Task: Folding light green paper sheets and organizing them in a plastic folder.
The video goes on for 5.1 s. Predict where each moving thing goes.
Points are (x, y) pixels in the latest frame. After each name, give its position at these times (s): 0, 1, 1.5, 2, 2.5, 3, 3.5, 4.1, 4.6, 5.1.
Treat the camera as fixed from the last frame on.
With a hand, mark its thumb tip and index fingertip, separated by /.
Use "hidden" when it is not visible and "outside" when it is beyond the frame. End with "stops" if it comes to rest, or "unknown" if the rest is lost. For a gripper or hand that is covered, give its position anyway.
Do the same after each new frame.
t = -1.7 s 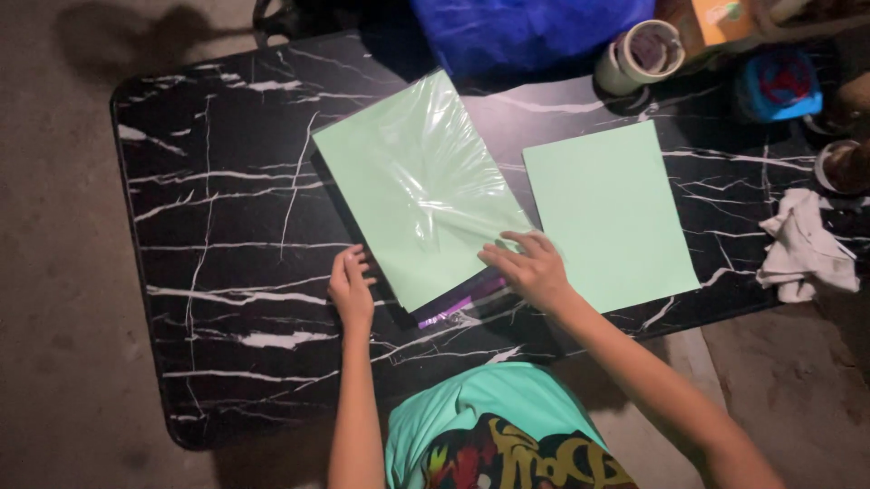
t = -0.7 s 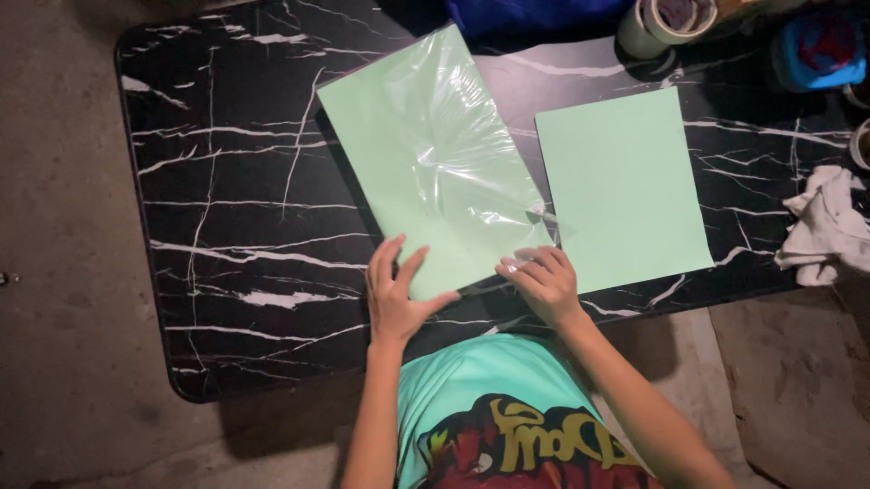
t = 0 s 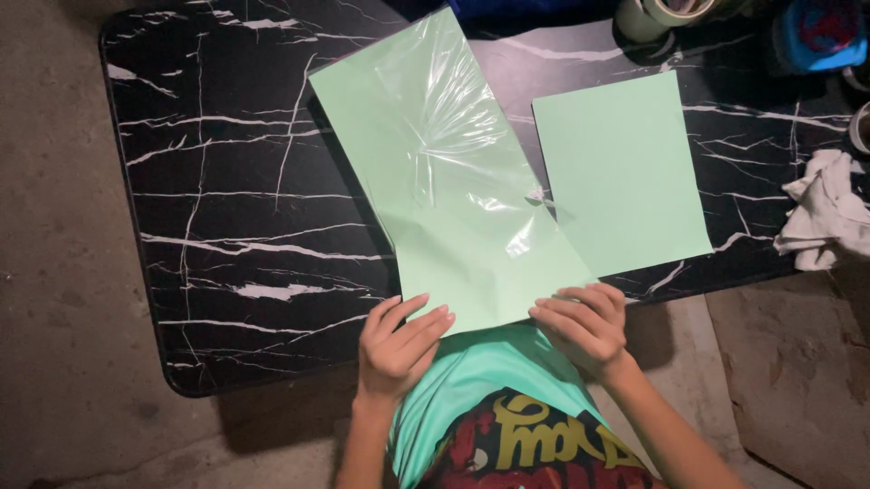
plastic pack of green paper: (419, 136) (419, 136) (408, 144) (361, 154) (293, 164) stops
stack of green paper: (621, 174) (621, 174) (621, 174) (621, 174) (621, 174) (599, 184) (614, 172) (614, 191) (702, 138) (760, 142)
light green paper sheet: (476, 231) (329, 215) (207, 311) (271, 284) (442, 255) (422, 209) (428, 202) stops
left hand: (438, 328)/(450, 315) (159, 276)/(179, 278) (80, 350)/(74, 318) (169, 320)/(198, 308) (331, 198)/(333, 176) (484, 179)/(479, 149) (547, 183)/(501, 161) (540, 181)/(504, 173) (595, 151)/(586, 146) (628, 180)/(618, 164)
right hand: (539, 310)/(536, 306) (545, 179)/(555, 148) (475, 216)/(510, 147) (429, 236)/(446, 159) (563, 187)/(584, 173) (647, 218)/(696, 210) (646, 196)/(659, 197) (628, 204)/(665, 196) (706, 180)/(714, 162) (722, 201)/(718, 198)

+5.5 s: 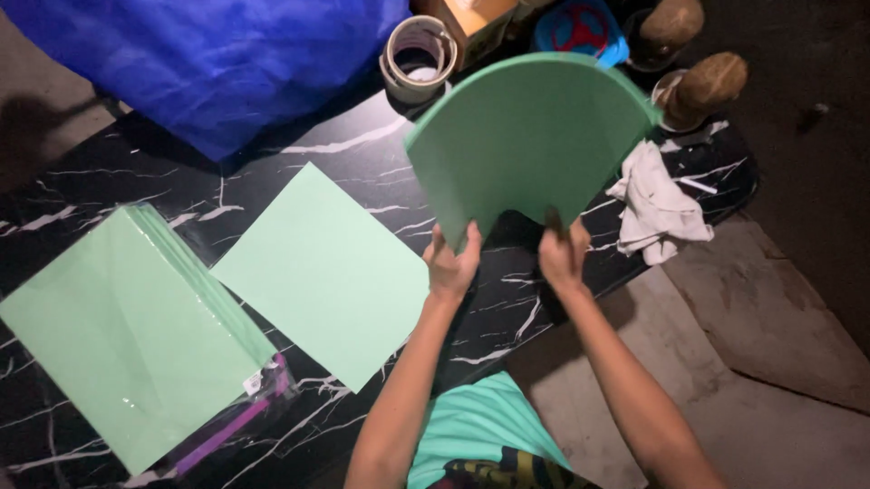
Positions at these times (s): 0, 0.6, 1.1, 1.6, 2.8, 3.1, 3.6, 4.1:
stack of green paper: (527, 143) (501, 189) (499, 195) (503, 197) stops
light green paper sheet: (326, 276) (326, 276) (326, 276) (326, 276) (347, 259) (348, 261) (332, 274) (332, 274)
left hand: (471, 228)/(458, 219) (497, 257)/(472, 246) (496, 280)/(452, 261) (457, 238)/(440, 236) (439, 291)/(398, 257) (349, 332)/(339, 308) (232, 429)/(223, 426) (238, 395)/(210, 380)
right hand: (555, 213)/(554, 202) (578, 216)/(580, 200) (591, 208)/(591, 185) (590, 179)/(585, 163) (461, 282)/(446, 258) (438, 313)/(432, 275) (431, 320)/(414, 291) (420, 338)/(410, 313)

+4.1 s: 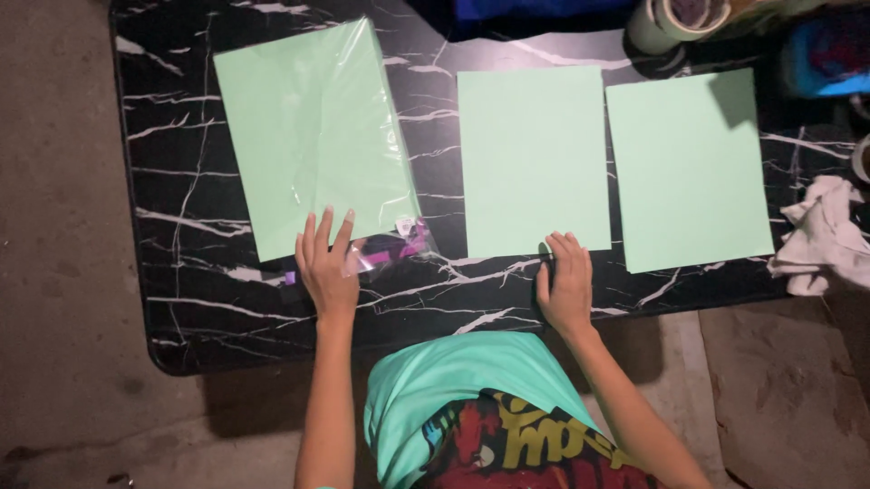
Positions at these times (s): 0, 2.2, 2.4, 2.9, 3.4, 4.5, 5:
light green paper sheet: hidden (295, 343) (365, 222) (498, 172) (562, 167) (508, 172) hidden
light green paper sheet: hidden hidden hidden hidden (254, 202) (612, 148) (547, 159)
light green paper sheet: hidden hidden hidden hidden hidden (238, 209) (324, 195)
left hand: (363, 245)/(352, 217) (235, 466)/(240, 442) (306, 306)/(307, 289) (334, 247)/(333, 236) (230, 302)/(246, 292) (216, 314)/(229, 302) (280, 277)/(290, 268)
right hand: (547, 266)/(554, 238) (475, 248)/(458, 242) (474, 210)/(476, 190) (559, 165)/(556, 172) (621, 150)/(623, 144) (684, 126)/(677, 141) (612, 132)/(612, 134)

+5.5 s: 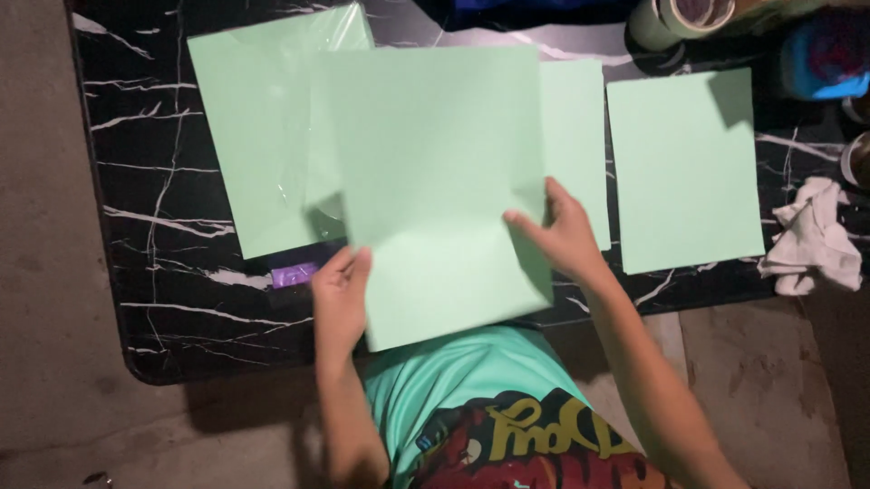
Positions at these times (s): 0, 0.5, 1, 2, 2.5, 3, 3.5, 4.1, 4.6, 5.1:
light green paper sheet: (442, 197) (533, 169) (520, 158) (520, 158) (520, 158) (520, 158) (520, 158) (520, 158) (520, 158) hidden
light green paper sheet: hidden hidden hidden (319, 206) (259, 364) (197, 368) (378, 236) (366, 245) (508, 193) (563, 154)
light green paper sheet: hidden hidden hidden hidden hidden hidden hidden hidden (261, 208) (416, 210)
left hand: (362, 250)/(373, 248) (292, 252)/(318, 252) (308, 232)/(323, 249) (316, 281)/(322, 276) (220, 448)/(199, 436) (252, 441)/(181, 435) (301, 255)/(275, 233) (277, 282)/(291, 272) (235, 288)/(250, 282) (340, 259)/(353, 252)
right hand: (506, 219)/(519, 184) (589, 188)/(612, 172) (593, 192)/(620, 171) (526, 193)/(541, 167) (462, 236)/(471, 205) (369, 360)/(346, 318) (443, 228)/(447, 214) (432, 225)/(438, 217) (578, 178)/(585, 170) (533, 203)/(542, 175)

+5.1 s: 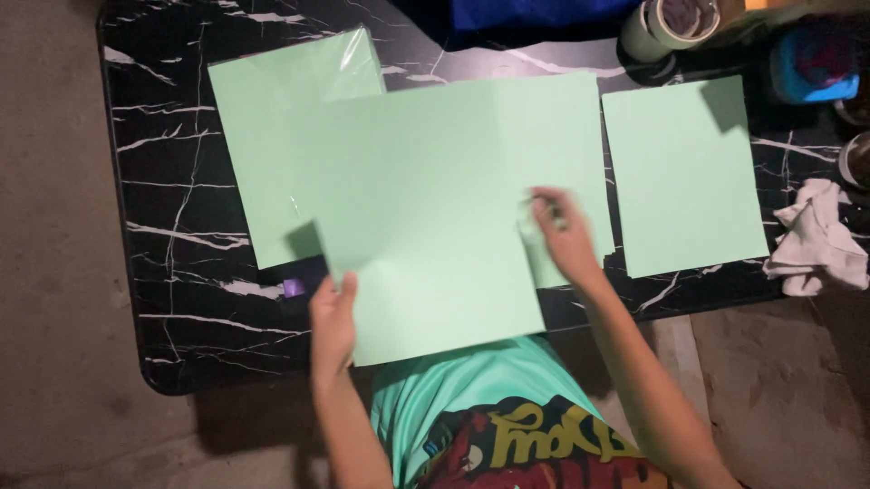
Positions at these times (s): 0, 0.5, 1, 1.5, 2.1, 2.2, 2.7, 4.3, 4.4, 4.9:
light green paper sheet: (421, 224) (537, 189) (520, 184) (520, 184) (520, 184) (520, 184) hidden hidden hidden hidden
light green paper sheet: hidden hidden hidden (327, 278) (317, 333) (412, 227) (526, 191) (514, 187) (514, 187) hidden
light green paper sheet: hidden hidden hidden hidden hidden hidden hidden hidden (314, 351) (547, 188)
left hand: (349, 274)/(362, 267) (305, 265)/(325, 265) (316, 239)/(334, 253) (286, 354)/(296, 354) (141, 464)/(206, 385) (208, 368)/(247, 319) (312, 242)/(330, 252) unknown
right hand: (533, 217)/(541, 191) (578, 206)/(610, 178) (596, 199)/(643, 169) (530, 216)/(550, 182) (428, 281)/(424, 266) (469, 237)/(473, 237) (561, 222)/(602, 207) (427, 357)/(423, 266) (440, 339)/(428, 286) (597, 199)/(619, 183)

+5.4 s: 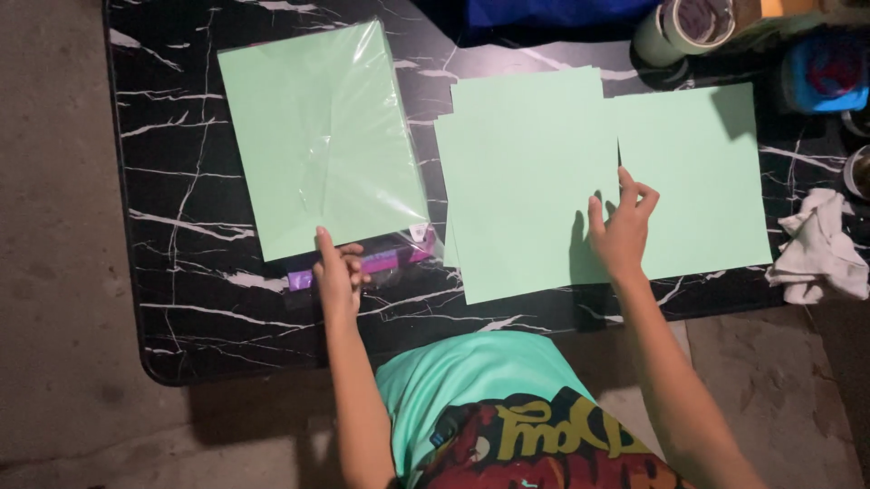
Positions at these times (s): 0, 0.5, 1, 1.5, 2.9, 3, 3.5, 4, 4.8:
light green paper sheet: hidden (335, 169) (314, 325) (480, 243) (541, 171) (541, 171) (541, 171) hidden hidden
light green paper sheet: hidden hidden hidden hidden (326, 287) (315, 315) (514, 207) (533, 175) (529, 173)
left hand: (323, 233)/(360, 252) (342, 248)/(364, 265) (300, 367)/(308, 359) (321, 314)/(343, 298) (285, 347)/(295, 342) (267, 375)/(256, 353) (270, 304)/(336, 287) (309, 231)/(344, 249) (330, 325)/(339, 330)
right hand: (594, 200)/(624, 169) (581, 207)/(615, 179) (455, 283)/(471, 222) (514, 240)/(519, 219) (501, 256)/(521, 208) (448, 305)/(460, 240) (557, 230)/(566, 217) (574, 209)/(614, 188) (546, 214)/(584, 182)

